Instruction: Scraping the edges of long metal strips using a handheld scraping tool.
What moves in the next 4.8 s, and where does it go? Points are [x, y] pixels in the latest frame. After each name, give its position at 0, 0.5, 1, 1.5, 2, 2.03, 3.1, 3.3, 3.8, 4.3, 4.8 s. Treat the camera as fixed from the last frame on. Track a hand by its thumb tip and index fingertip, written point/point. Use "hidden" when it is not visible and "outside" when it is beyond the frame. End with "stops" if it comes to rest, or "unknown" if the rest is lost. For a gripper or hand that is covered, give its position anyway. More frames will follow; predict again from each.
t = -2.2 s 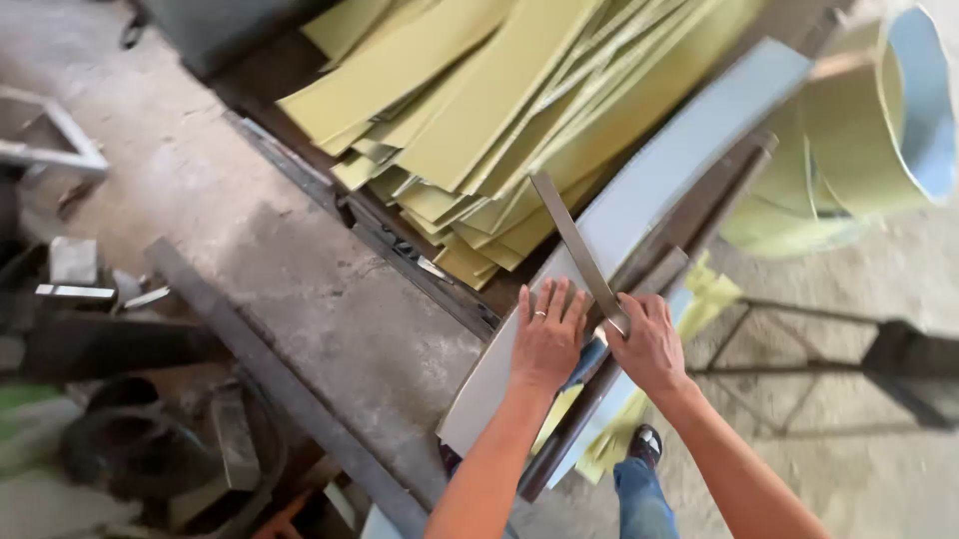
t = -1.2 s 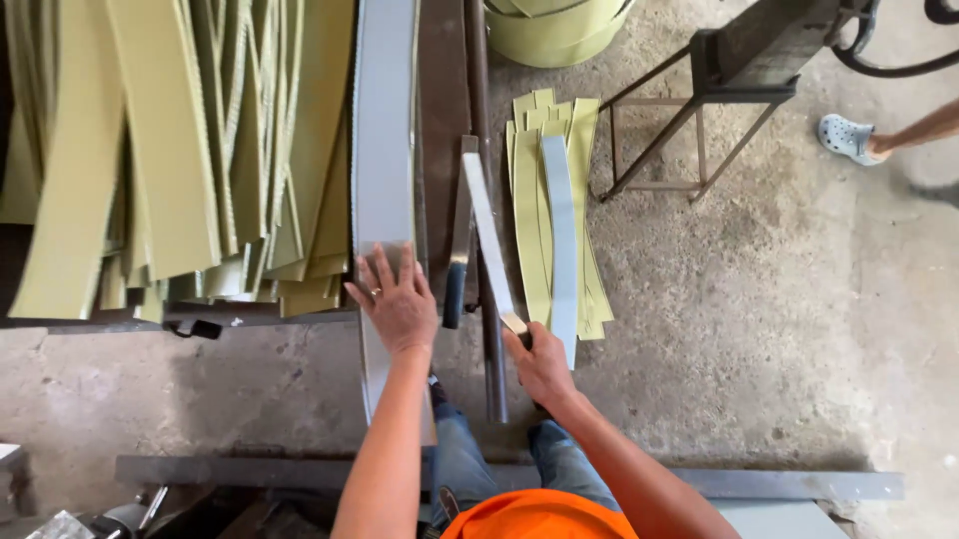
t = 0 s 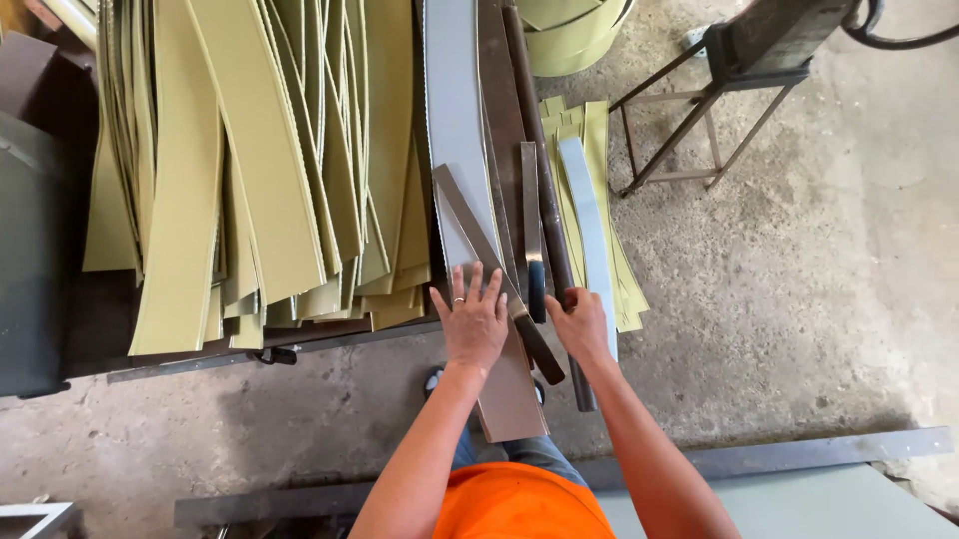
long curved grey metal strip: [468, 202] [470, 194] [462, 184] [451, 208] [457, 279] stops
flat steel scraper with black handle: [498, 273] [506, 286] [493, 298] [494, 327] [555, 280] [541, 286] [504, 259] [502, 252] [516, 252] [487, 223] [502, 212]
left hand: [503, 299]/[496, 270] [494, 328]/[492, 292] [489, 339]/[478, 300] [449, 213]/[442, 123] [457, 268]/[457, 171] [456, 267]/[457, 170] [450, 268]/[449, 170] [452, 252]/[455, 166] [454, 234]/[448, 134] [453, 239]/[448, 139] [453, 191]/[440, 130]
right hand: [547, 299]/[569, 292] [530, 331]/[551, 337] [505, 368]/[525, 373] [504, 397]/[517, 406] [539, 356]/[525, 384] [530, 356]/[519, 386] [500, 295]/[501, 335] [496, 309]/[496, 346] [511, 294]/[508, 327] [489, 271]/[497, 307] [498, 265]/[497, 304]

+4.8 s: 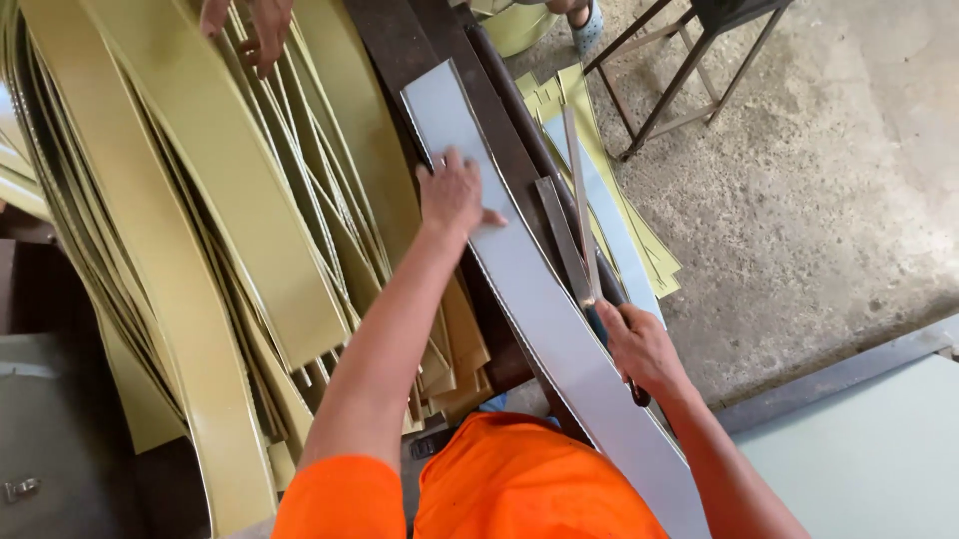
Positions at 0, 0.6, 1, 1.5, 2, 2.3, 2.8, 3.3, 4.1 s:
long curved grey metal strip: [542, 311] [540, 298] [538, 294] [539, 296] [537, 286] [533, 284] [537, 288] [561, 304] [526, 297]
flat steel scraper with black handle: [589, 255] [552, 214] [570, 180] [557, 186] [544, 158] [516, 164] [526, 156] [714, 353] [597, 350]
left hand: [506, 231]/[463, 168] [503, 228]/[456, 128] [501, 228]/[456, 124] [487, 203]/[442, 103] [489, 205]/[443, 103] [487, 208]/[443, 103] [489, 205]/[442, 101] [495, 203]/[451, 98] [552, 335]/[491, 233]
right hand: [601, 307]/[612, 343] [571, 254]/[585, 290] [576, 222]/[584, 261] [571, 222]/[575, 256] [549, 189]/[561, 228] [530, 203]/[552, 235] [538, 220]/[563, 245] [683, 415]/[718, 429] [634, 393]/[643, 417]

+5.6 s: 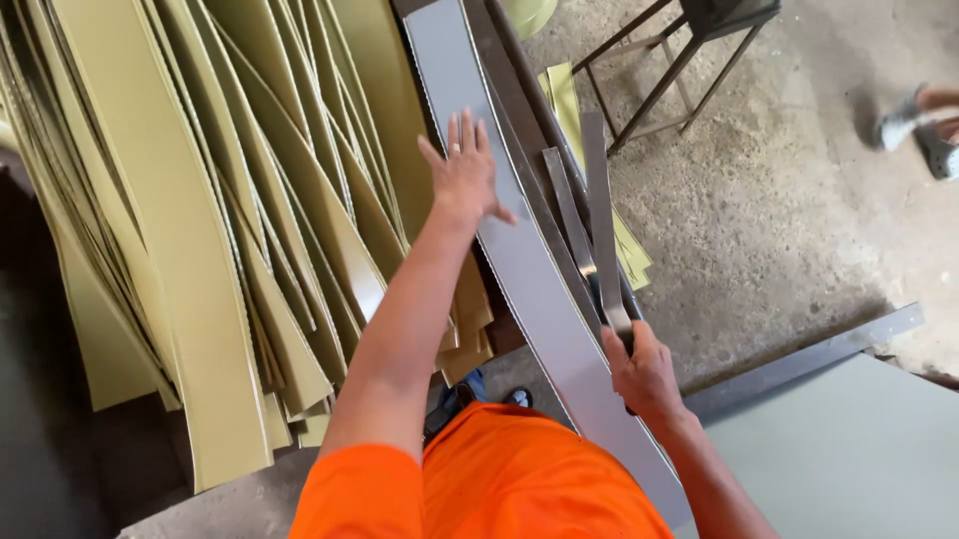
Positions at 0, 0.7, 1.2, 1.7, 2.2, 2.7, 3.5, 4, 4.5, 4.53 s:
long curved grey metal strip: [527, 277] [530, 251] [525, 238] [516, 209] [514, 221] [517, 224] [527, 249] [458, 315] [394, 225] [398, 212]
flat steel scraper with black handle: [607, 269] [595, 194] [606, 90] [576, 47] [506, 114] [521, 89] [654, 300] [645, 304] [593, 280] [590, 278]
left hand: [511, 229]/[477, 122] [512, 222]/[467, 110] [484, 175]/[452, 60] [486, 173]/[453, 57] [484, 171]/[451, 57] [483, 175]/[452, 63] [479, 160]/[447, 79] [467, 297]/[438, 249] [352, 211]/[320, 236] [361, 195]/[334, 225]
right hand: [606, 333]/[622, 345] [584, 260]/[603, 277] [593, 192]/[611, 217] [558, 139]/[572, 166] [514, 148]/[539, 167] [528, 150]/[551, 174] [621, 366]/[648, 380] [633, 375]/[651, 383] [604, 356]/[625, 360] [601, 356]/[620, 359]

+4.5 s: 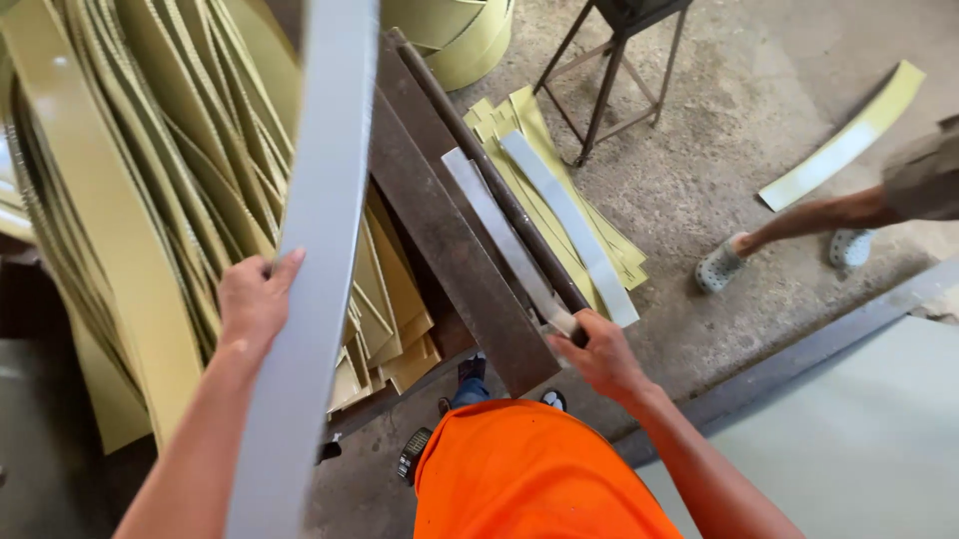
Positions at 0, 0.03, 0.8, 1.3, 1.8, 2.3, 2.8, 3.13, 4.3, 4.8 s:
long curved grey metal strip: [318, 255] [320, 244] [398, 176] [352, 178] [373, 176] [373, 176] [373, 176] [379, 176] [375, 186] [380, 185]
flat steel scraper with black handle: [527, 273] [523, 271] [537, 246] [610, 243] [614, 302] [615, 308] [622, 330] [575, 295] [517, 268] [579, 343]
flat steel scraper with blue handle: [502, 252] [502, 252] [502, 252] [525, 271] [621, 267] [753, 240] hidden hidden hidden hidden
left hand: [298, 255]/[280, 283] [305, 242]/[291, 272] [420, 192]/[399, 211] [426, 212]/[370, 203] [622, 240]/[624, 254] [780, 233]/[767, 266] [711, 230]/[718, 225] [438, 270]/[402, 271] [469, 276]/[424, 254] [473, 264]/[458, 237]
right hand: [553, 340]/[576, 340] [549, 340]/[571, 341] [543, 295]/[561, 287] [598, 314]/[593, 318] [620, 335]/[632, 365] [620, 362]/[629, 379] [626, 378]/[638, 390] [575, 351]/[586, 362] [508, 326]/[532, 326] [602, 390]/[613, 406]

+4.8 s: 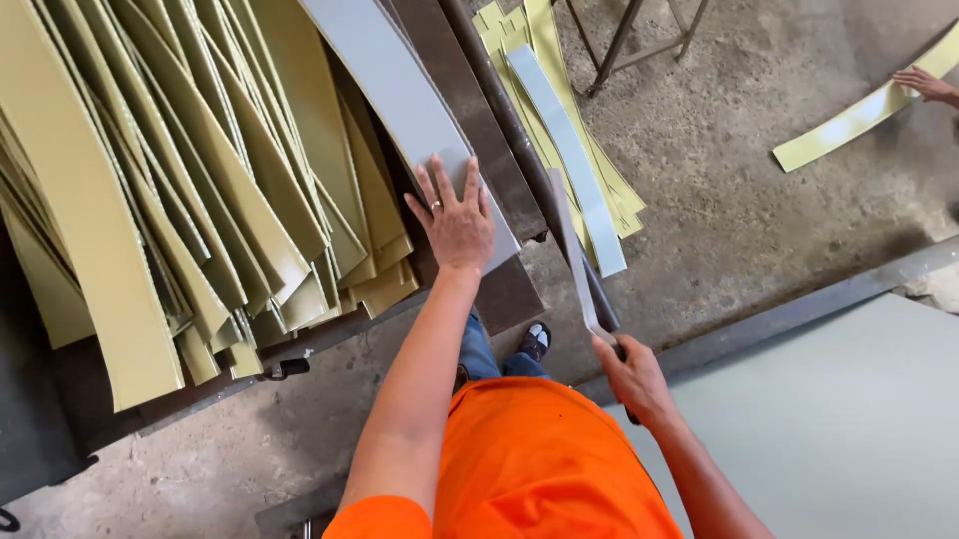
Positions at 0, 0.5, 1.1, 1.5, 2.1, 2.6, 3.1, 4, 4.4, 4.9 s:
long curved grey metal strip: [393, 82] [396, 86] [387, 49] [388, 88] [389, 85] [411, 71] [404, 63] [411, 92] [411, 84] [412, 100]
flat steel scraper with black handle: [581, 292] [595, 292] [561, 322] [600, 301] [575, 272] [555, 285] [660, 328] [603, 283] [683, 293] [638, 217]
right hand: [596, 343]/[605, 361] [621, 345]/[627, 377] [597, 370]/[608, 396] [613, 341]/[616, 372] [607, 319]/[615, 339] [582, 342]/[593, 341] [664, 356]/[657, 376] [614, 319]/[617, 343] [689, 300]/[686, 332] [655, 272]/[656, 304]

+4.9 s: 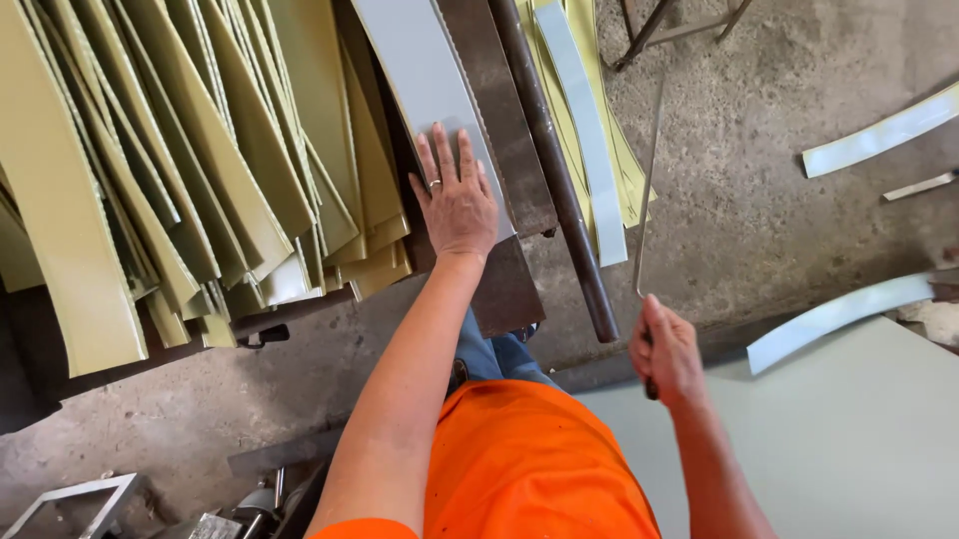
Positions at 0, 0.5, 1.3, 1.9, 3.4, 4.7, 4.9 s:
long curved grey metal strip: [417, 60] [418, 50] [413, 37] outside [405, 56] [417, 64] [412, 66]
flat steel scraper with black handle: [644, 240] [566, 309] [531, 255] [610, 311] [545, 290] [548, 292] [586, 263]
left hand: [480, 168]/[462, 130] [479, 169]/[463, 130] [479, 171]/[464, 130] [489, 220]/[459, 89] [496, 281]/[460, 155] [483, 239]/[448, 113] [482, 237]/[448, 112]
right hand: [649, 302]/[642, 335] [606, 326]/[597, 346] [569, 304]/[581, 331] [584, 372]/[575, 403] [542, 350]/[557, 381] [564, 307]/[560, 339] [572, 292]/[566, 324]

